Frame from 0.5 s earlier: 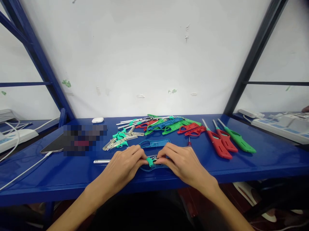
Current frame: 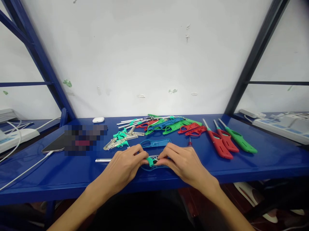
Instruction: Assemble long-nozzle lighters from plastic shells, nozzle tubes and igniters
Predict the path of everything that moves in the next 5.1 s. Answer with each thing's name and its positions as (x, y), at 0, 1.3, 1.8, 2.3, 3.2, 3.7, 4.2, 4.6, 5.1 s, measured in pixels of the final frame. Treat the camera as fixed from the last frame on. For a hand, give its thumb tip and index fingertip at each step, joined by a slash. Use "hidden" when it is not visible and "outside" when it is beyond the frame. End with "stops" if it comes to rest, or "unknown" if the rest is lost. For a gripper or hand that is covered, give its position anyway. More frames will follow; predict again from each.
blue plastic lighter shell half: (158, 165) (163, 159) (165, 159) (165, 158) (159, 163) (158, 163) (159, 164) (166, 162) (156, 166)
metal nozzle tube with green collar: (107, 160) (108, 158) (108, 160) (106, 162) (105, 165) (105, 165) (102, 172) (103, 168) (103, 169)
left hand: (146, 158)/(146, 162) (140, 153)/(148, 155) (143, 154)/(149, 157) (142, 154)/(149, 155) (139, 162)/(151, 160) (140, 161)/(154, 159) (138, 159)/(155, 160) (143, 159)/(150, 161) (140, 159)/(149, 162)
right hand: (157, 160)/(161, 160) (157, 162)/(160, 161) (157, 161)/(158, 160) (157, 159)/(158, 159) (159, 160)/(157, 162) (159, 160)/(157, 163) (158, 162)/(157, 164) (157, 163)/(158, 162) (157, 157)/(159, 163)

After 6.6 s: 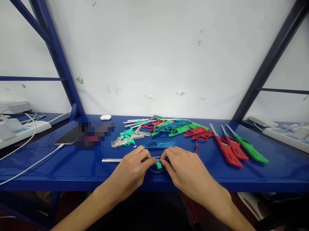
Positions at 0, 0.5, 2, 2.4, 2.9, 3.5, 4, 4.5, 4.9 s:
blue plastic lighter shell half: (163, 167) (163, 168) (175, 169) (177, 170) (178, 167) (174, 168) stops
metal nozzle tube with green collar: (116, 160) (116, 161) (117, 163) (109, 167) (104, 168) (130, 164) (107, 164) (107, 164) (113, 162)
green trigger with wired igniter: (159, 165) (159, 166) (161, 166) (162, 169) (165, 169) (162, 168) stops
left hand: (147, 159)/(158, 163) (146, 159)/(159, 162) (159, 176)/(162, 167) (148, 164)/(153, 169) (158, 160)/(154, 167) (143, 158)/(149, 152) (140, 163)/(151, 165) (147, 164)/(149, 169) (147, 161)/(159, 161)
right hand: (164, 158)/(164, 165) (164, 159)/(164, 166) (173, 176)/(168, 164) (171, 174)/(165, 163) (170, 173)/(166, 163) (173, 175)/(169, 160) (173, 173)/(169, 162) (173, 175)/(165, 157) (173, 174)/(167, 166)

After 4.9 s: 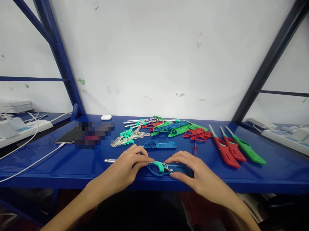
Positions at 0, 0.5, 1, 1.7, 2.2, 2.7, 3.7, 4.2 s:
right hand: (171, 173)/(165, 165) (171, 173)/(167, 166) (171, 174)/(167, 166) (170, 174)/(167, 166) (169, 176)/(161, 164) (162, 172)/(157, 169) (163, 171)/(162, 170) (163, 170)/(163, 169)

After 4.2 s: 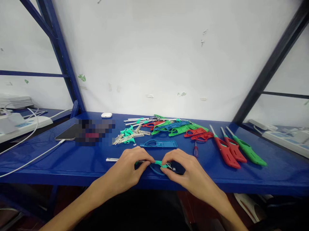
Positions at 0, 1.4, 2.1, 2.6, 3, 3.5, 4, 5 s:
left hand: (150, 160)/(156, 164) (150, 161)/(157, 166) (150, 162)/(156, 166) (150, 162)/(155, 166) (149, 162)/(157, 167) (150, 163)/(162, 167) (149, 166)/(162, 167) (151, 169)/(166, 165)
right hand: (163, 169)/(164, 168) (163, 170)/(157, 162) (163, 170)/(157, 165) (164, 170)/(159, 168) (164, 170)/(159, 168) (164, 170)/(159, 169) (164, 170)/(159, 168) (172, 155)/(167, 155)

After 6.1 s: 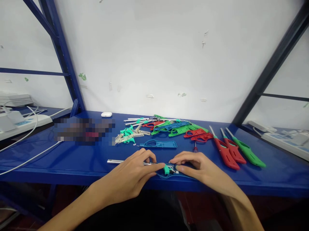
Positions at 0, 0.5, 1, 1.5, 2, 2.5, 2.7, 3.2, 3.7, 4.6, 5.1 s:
metal nozzle tube with green collar: (119, 162) (119, 162) (120, 162) (120, 162) (119, 162) (119, 162) (119, 162) (131, 162) stops
left hand: (152, 171)/(167, 168) (151, 172)/(170, 166) (151, 171)/(170, 168) (151, 171)/(170, 166) (151, 172)/(170, 167) (150, 169)/(166, 164) (149, 169)/(166, 164) (139, 149)/(148, 147) (115, 138)/(116, 140) (117, 147)/(117, 149) (122, 145)/(121, 149)
right hand: (176, 167)/(169, 164) (172, 164)/(171, 168) (174, 160)/(173, 166) (175, 161)/(174, 167) (173, 164)/(175, 168) (173, 166)/(172, 160) (173, 167)/(171, 160) (163, 142)/(158, 141) (145, 135)/(143, 131) (146, 128)/(140, 128) (146, 129)/(140, 129)

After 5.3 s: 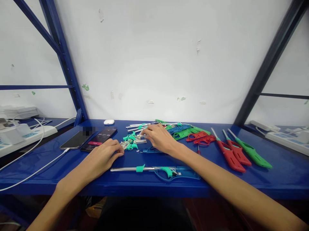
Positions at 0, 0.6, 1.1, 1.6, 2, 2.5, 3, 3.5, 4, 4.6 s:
clear plastic gas tank: hidden (141, 137) (153, 180) (158, 174) (154, 170) (155, 169) (156, 170) (153, 171) (154, 171) (150, 172)
tiny white plastic fitting: (123, 153) (128, 146) (144, 159) (146, 168) (145, 167) (145, 168) (146, 169) (145, 168) stops
left hand: (124, 151)/(123, 157) (128, 147)/(130, 145) (144, 158)/(145, 160) (148, 160)/(148, 165) (147, 160)/(144, 167) (148, 161)/(146, 168) (148, 164)/(148, 171) (147, 162)/(143, 170) (147, 164)/(144, 173) (147, 164)/(141, 176)
right hand: (149, 135)/(142, 135) (148, 136)/(141, 135) (154, 185)/(149, 176) (160, 178)/(155, 170) (163, 172)/(156, 163) (165, 170)/(155, 162) (166, 171)/(157, 164) (164, 173)/(155, 168) (164, 172)/(154, 166) (161, 176)/(151, 168)

